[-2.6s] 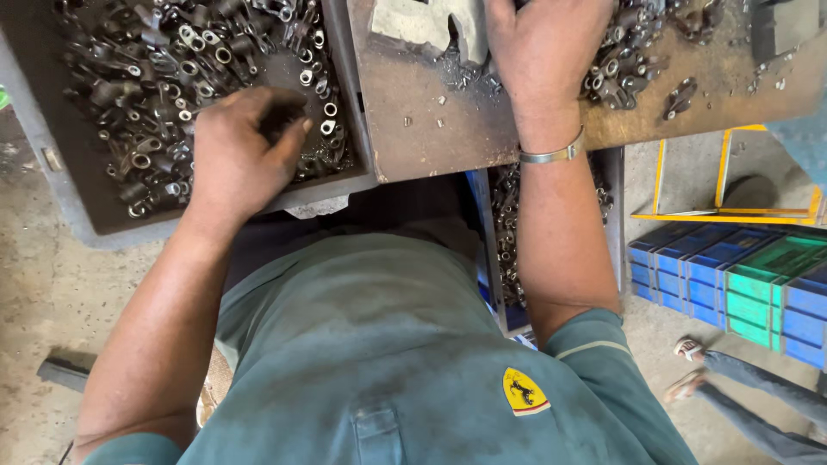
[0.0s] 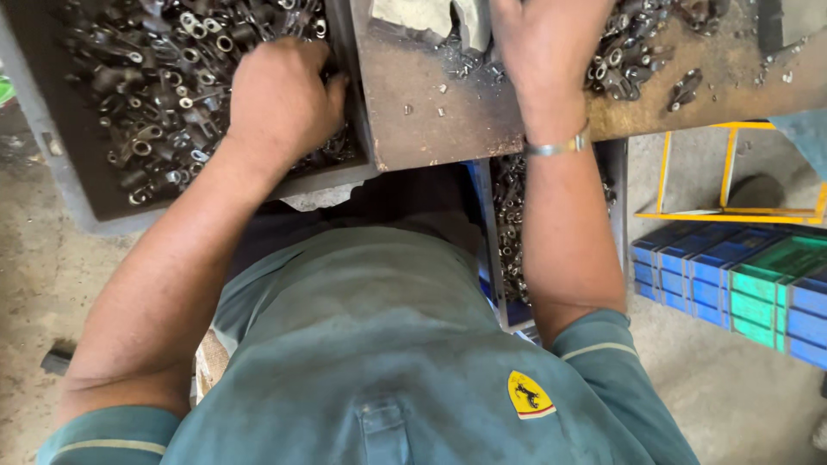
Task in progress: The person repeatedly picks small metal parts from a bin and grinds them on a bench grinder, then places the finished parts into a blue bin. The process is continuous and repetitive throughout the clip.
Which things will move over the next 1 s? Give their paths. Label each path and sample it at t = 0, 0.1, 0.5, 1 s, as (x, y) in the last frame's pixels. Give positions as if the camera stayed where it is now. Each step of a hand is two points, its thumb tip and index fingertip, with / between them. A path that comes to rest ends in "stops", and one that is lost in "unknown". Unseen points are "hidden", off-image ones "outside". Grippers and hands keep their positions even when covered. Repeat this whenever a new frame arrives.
left hand: (343, 81)/(318, 67) (335, 94)/(316, 84) (337, 111)/(311, 108) (311, 79)/(298, 60)

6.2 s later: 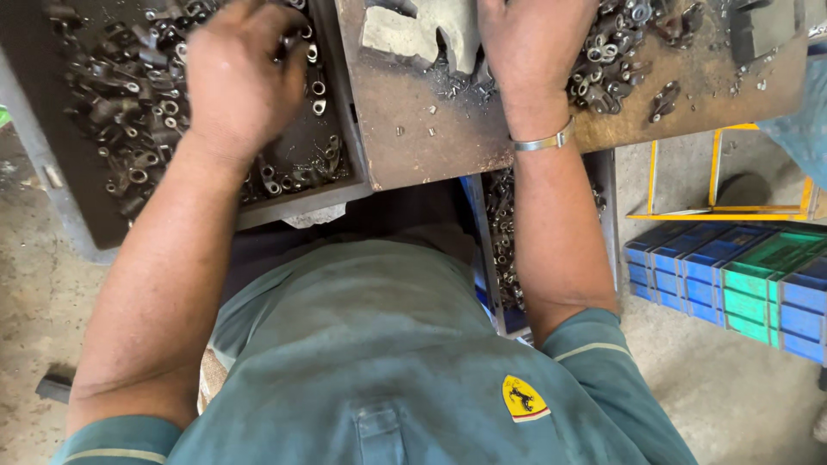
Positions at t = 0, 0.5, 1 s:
small metal rocker arm: (292, 44) (267, 39) (240, 34)

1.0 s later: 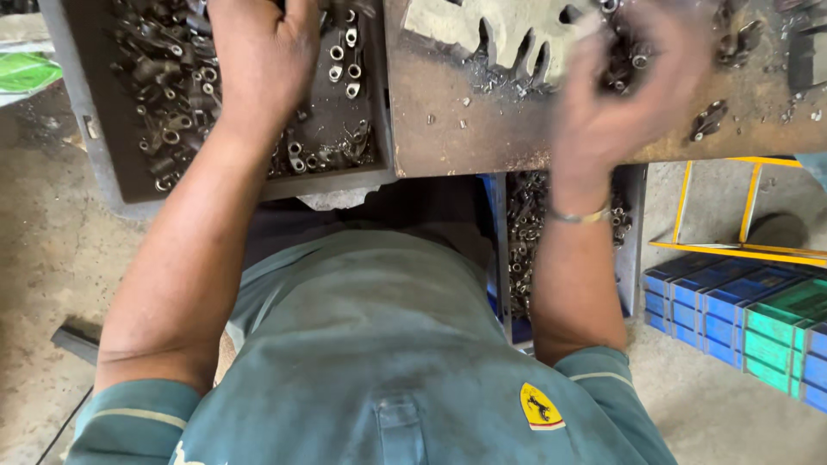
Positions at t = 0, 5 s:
left hand: outside/(306, 11) (314, 56)/(296, 26)

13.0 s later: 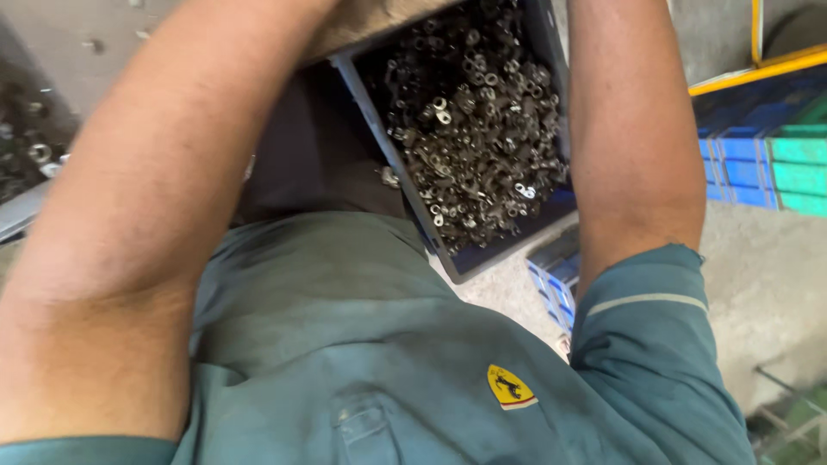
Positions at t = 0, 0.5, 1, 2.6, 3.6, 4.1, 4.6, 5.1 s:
small metal rocker arm: hidden hidden hidden hidden hidden hidden outside (46, 97)

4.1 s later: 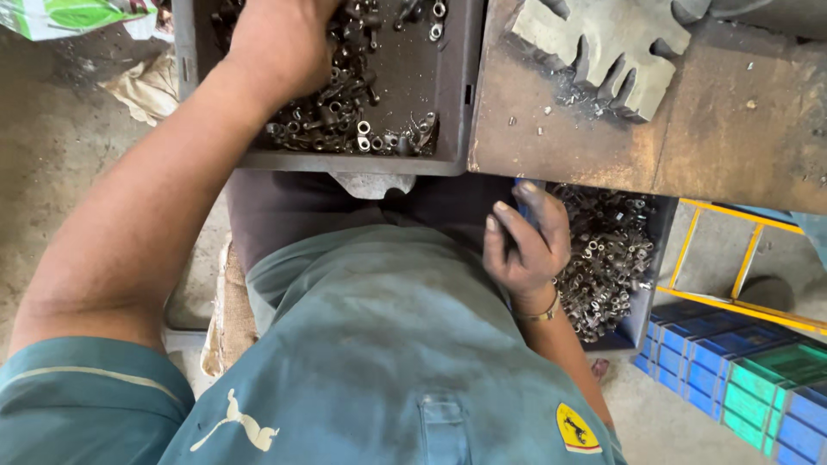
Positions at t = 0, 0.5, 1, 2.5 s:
small metal rocker arm: hidden (313, 16) (507, 175) hidden
right hand: (498, 215)/(503, 204) (506, 202)/(516, 190) (495, 182)/(522, 161) (658, 27)/(711, 16)

